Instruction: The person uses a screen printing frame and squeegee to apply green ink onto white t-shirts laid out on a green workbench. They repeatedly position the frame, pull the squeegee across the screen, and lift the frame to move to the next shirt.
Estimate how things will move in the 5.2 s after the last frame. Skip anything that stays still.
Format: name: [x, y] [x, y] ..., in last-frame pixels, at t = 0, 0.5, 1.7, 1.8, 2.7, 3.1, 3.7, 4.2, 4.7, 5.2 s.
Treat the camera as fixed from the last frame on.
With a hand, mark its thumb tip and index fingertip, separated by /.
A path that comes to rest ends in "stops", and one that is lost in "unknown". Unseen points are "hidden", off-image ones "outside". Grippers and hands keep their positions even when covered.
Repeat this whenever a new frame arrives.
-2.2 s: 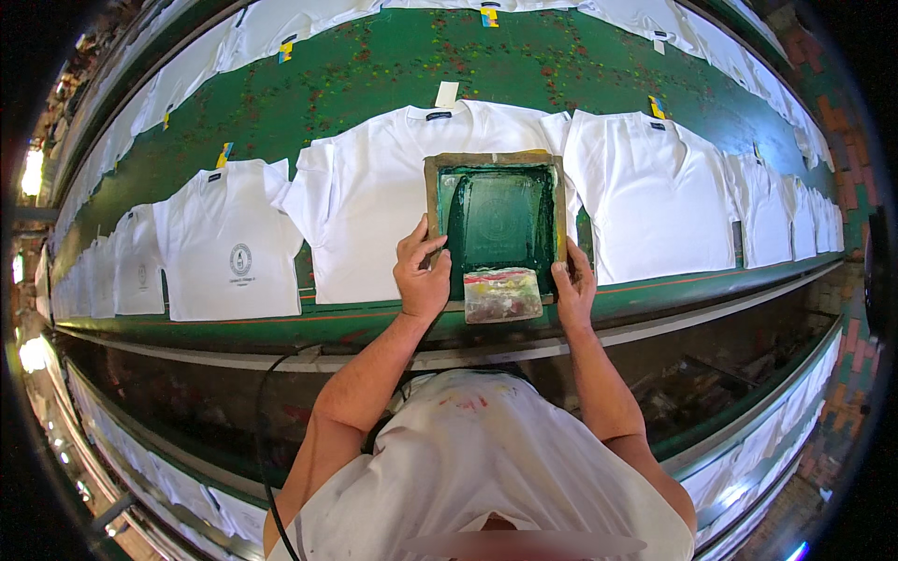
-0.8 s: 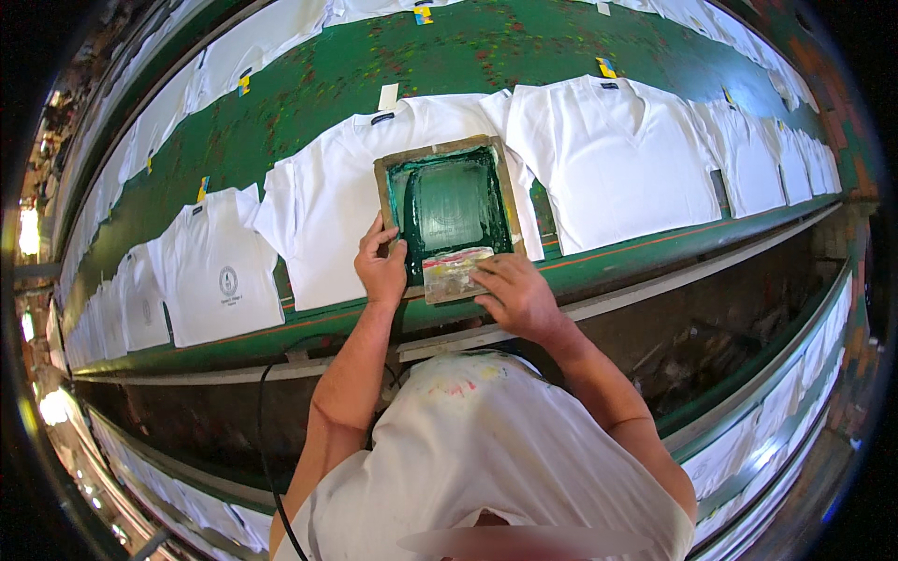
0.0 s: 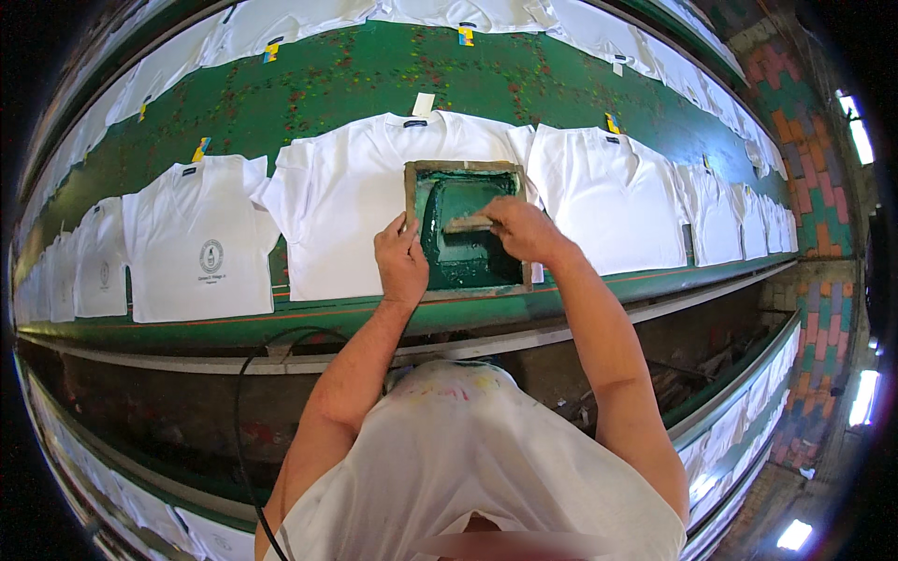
wooden screen printing frame: [467, 229] [465, 229] [466, 227] [466, 227] [462, 226] [468, 227] [525, 219] [655, 245] [642, 228] [630, 230]
paint-stained squeegee: [474, 223] [467, 241] [469, 237] [466, 196] [469, 283] [470, 284] [525, 285] [655, 290] [645, 273] [636, 275]
left hand: [414, 239]/[416, 222] [407, 240]/[410, 224] [407, 239]/[410, 222] [407, 239]/[410, 222] [412, 237]/[410, 213] [410, 242]/[418, 218] [471, 241]/[473, 224] [629, 256]/[636, 243] [617, 242]/[621, 232] [608, 247]/[611, 235]
right hand: [497, 228]/[479, 216] [488, 258]/[466, 238] [495, 235]/[470, 225] [493, 205]/[469, 191] [485, 302]/[469, 280] [521, 261]/[537, 230] [578, 251]/[577, 229] [684, 267]/[681, 255] [668, 251]/[666, 238] [657, 254]/[656, 241]

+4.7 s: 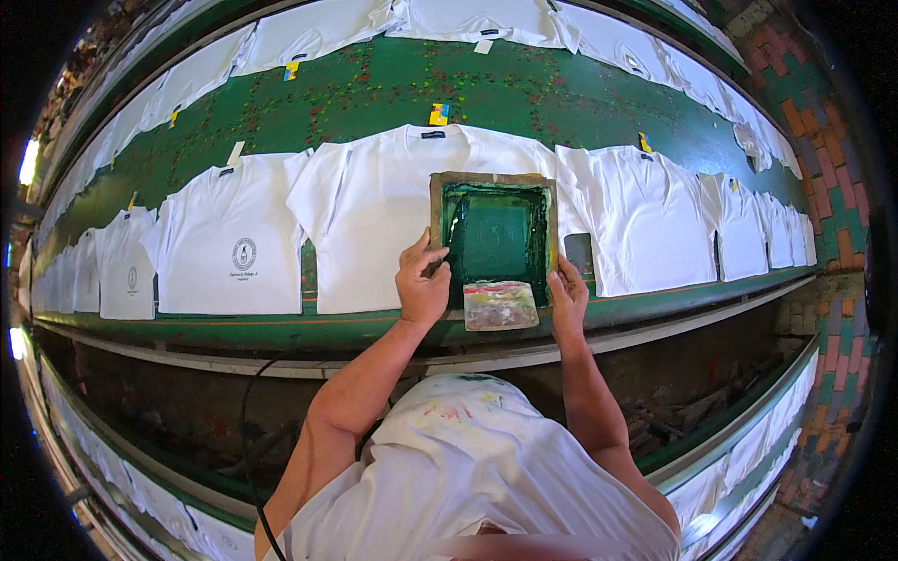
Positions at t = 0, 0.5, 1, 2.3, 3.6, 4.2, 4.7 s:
paint-stained squeegee: [500, 306] [495, 308] [490, 306] [501, 271] [498, 257] [493, 202] [493, 286]
left hand: [443, 265]/[445, 251] [439, 271]/[439, 256] [433, 268]/[433, 257] [438, 278]/[437, 244] [420, 278]/[426, 241] [426, 264]/[430, 248] [427, 271]/[432, 241]
right hand: [550, 273]/[556, 255] [547, 278]/[549, 260] [542, 276]/[545, 255] [526, 276]/[512, 265] [527, 263]/[501, 257] [519, 211]/[496, 198] [521, 289]/[494, 279]

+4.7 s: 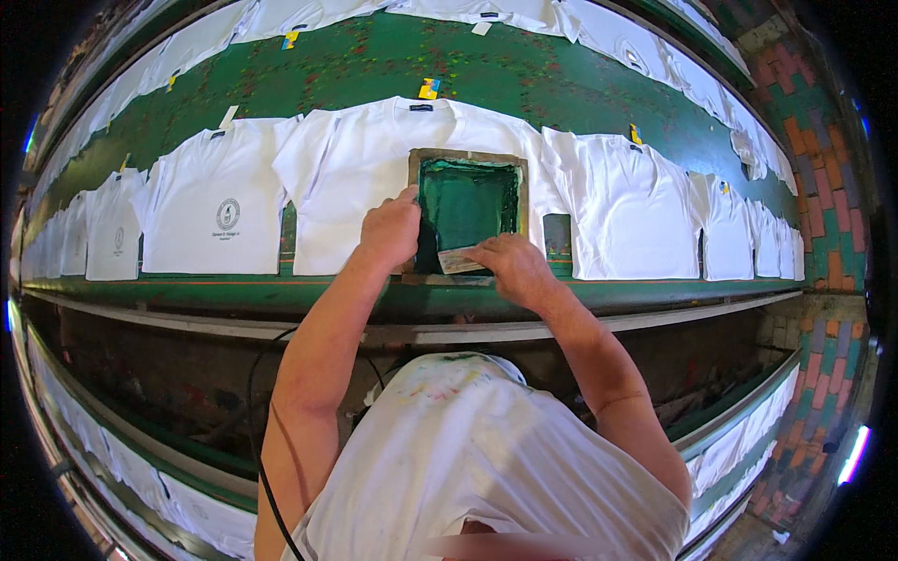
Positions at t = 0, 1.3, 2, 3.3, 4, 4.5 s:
wooden screen printing frame: [467, 215] [465, 215] [473, 213] [660, 240] [647, 239] [648, 239]
paint-stained squeegee: [469, 258] [466, 274] [473, 283] [660, 287] [651, 286] [651, 284]
left hand: [405, 240]/[412, 211] [413, 227]/[412, 203] [417, 235]/[424, 211] [632, 253]/[637, 241] [621, 252]/[624, 240] [620, 251]/[623, 245]
right hand: [496, 263]/[469, 251] [476, 296]/[468, 274] [527, 246]/[533, 223] [683, 269]/[686, 253] [674, 268]/[676, 252] [675, 265]/[678, 249]

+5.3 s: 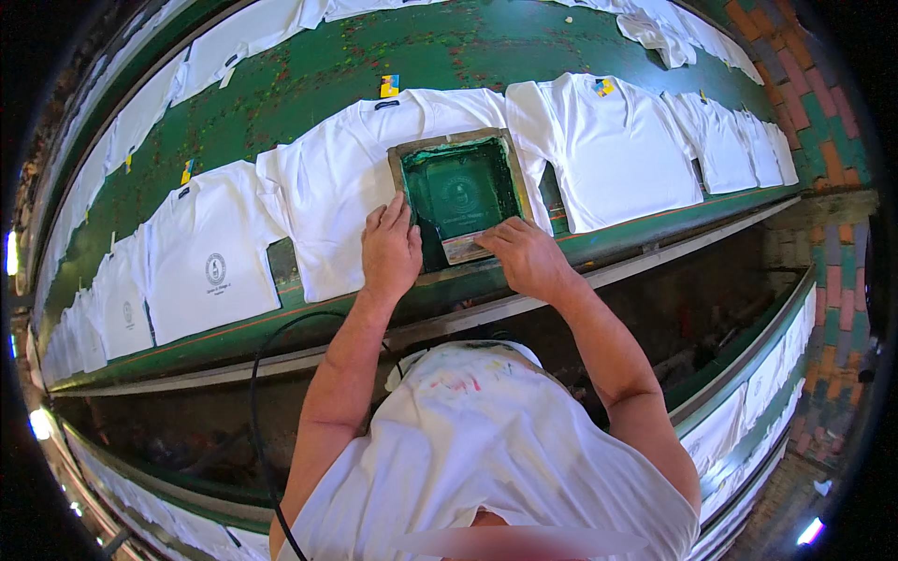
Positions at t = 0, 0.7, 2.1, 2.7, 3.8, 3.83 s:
wooden screen printing frame: [462, 201] [461, 205] [462, 201] [461, 198] [484, 198] [499, 195]
paint-stained squeegee: [474, 245] [451, 166] [458, 174] [469, 235] [501, 267] [513, 265]
left hand: [408, 231]/[404, 207] [402, 234]/[404, 216] [403, 231]/[405, 218] [403, 226]/[403, 211] [431, 232]/[433, 214] [443, 229]/[444, 212]
right hand: [503, 259]/[482, 241] [483, 171]/[457, 159] [490, 177]/[461, 168] [499, 239]/[469, 230] [547, 222]/[548, 193] [560, 221]/[560, 190]

